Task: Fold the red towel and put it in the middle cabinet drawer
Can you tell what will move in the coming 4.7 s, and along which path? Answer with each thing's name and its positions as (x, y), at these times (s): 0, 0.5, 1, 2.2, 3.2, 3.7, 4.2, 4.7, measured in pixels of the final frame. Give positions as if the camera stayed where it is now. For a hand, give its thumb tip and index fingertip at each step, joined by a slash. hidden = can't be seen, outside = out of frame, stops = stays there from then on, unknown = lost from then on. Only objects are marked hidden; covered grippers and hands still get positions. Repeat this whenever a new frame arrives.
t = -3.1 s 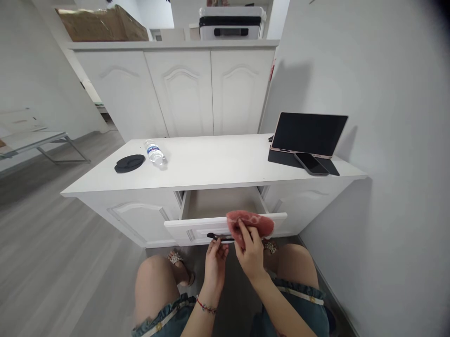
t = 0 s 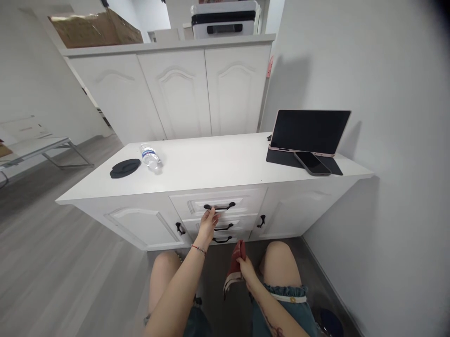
red patterned towel: (235, 266) (236, 263) (239, 262) (245, 224) (203, 256) (204, 248) (205, 232) (212, 229)
white drawer with black handle: (221, 224) (222, 222) (222, 219) (219, 254) (215, 275) (213, 272) (209, 267) (212, 271)
left hand: (214, 208)/(214, 212) (218, 231)/(216, 231) (218, 228)/(215, 229) (219, 262)/(218, 265) (221, 283)/(218, 282) (220, 276)/(219, 275) (187, 247)/(189, 245) (216, 276)/(216, 278)
right hand: (236, 257)/(234, 250) (234, 258)/(236, 253) (237, 256)/(239, 252) (244, 237)/(245, 225) (205, 265)/(202, 264) (211, 256)/(204, 259) (211, 236)/(203, 235) (219, 232)/(213, 229)

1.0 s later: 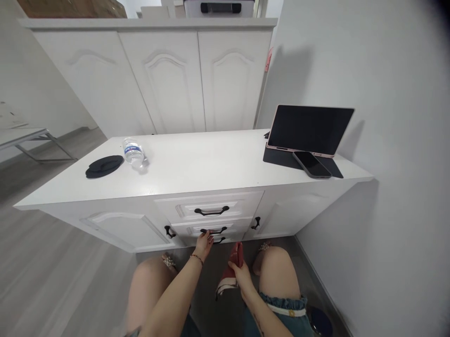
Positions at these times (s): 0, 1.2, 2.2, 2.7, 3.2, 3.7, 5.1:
red patterned towel: (231, 268) (239, 229) (194, 261) (195, 252) (196, 234) (204, 231) (216, 254)
white drawer with black handle: (214, 227) (209, 270) (204, 292) (202, 289) (198, 285) (201, 287) (204, 295)
left hand: (210, 230)/(207, 232) (210, 269)/(209, 271) (212, 291)/(209, 290) (211, 284)/(210, 283) (177, 253)/(179, 250) (207, 284)/(207, 285) (212, 292)/(210, 290)
right hand: (230, 262)/(232, 256) (237, 243)/(238, 229) (195, 271)/(192, 270) (202, 260)/(195, 263) (202, 239)/(194, 238) (212, 235)/(205, 230) (222, 274)/(208, 257)

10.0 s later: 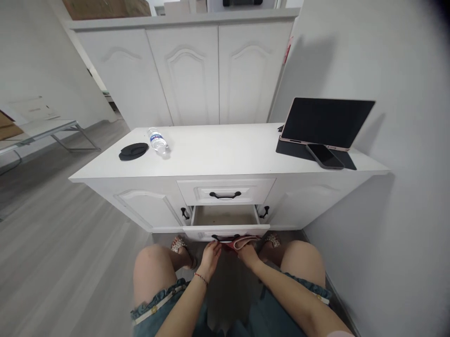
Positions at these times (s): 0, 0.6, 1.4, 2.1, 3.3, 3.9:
red patterned towel: (240, 242) (257, 240) (211, 238) (242, 237) (240, 257) (231, 267)
white drawer with black handle: (226, 233) (225, 234) (226, 232) (225, 233) (224, 221) (224, 214)
left hand: (217, 242)/(215, 241) (221, 237)/(217, 239) (214, 242)/(214, 235) (221, 239)/(218, 241) (220, 224)/(217, 227) (220, 215)/(217, 218)
right hand: (242, 251)/(235, 244) (258, 245)/(251, 236) (217, 244)/(210, 236) (247, 243)/(240, 233) (246, 264)/(241, 256) (239, 274)/(230, 265)

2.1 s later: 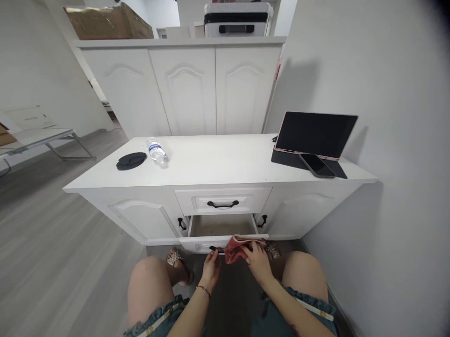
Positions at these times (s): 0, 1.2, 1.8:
red patterned towel: (240, 248) (239, 271) (230, 281)
white drawer with black handle: (224, 244) (223, 231) (222, 224)
left hand: (219, 250)/(216, 253) (218, 234)/(215, 237) (218, 225)/(215, 228)
right hand: (246, 254)/(239, 244) (246, 277)/(240, 269) (238, 289)/(229, 280)

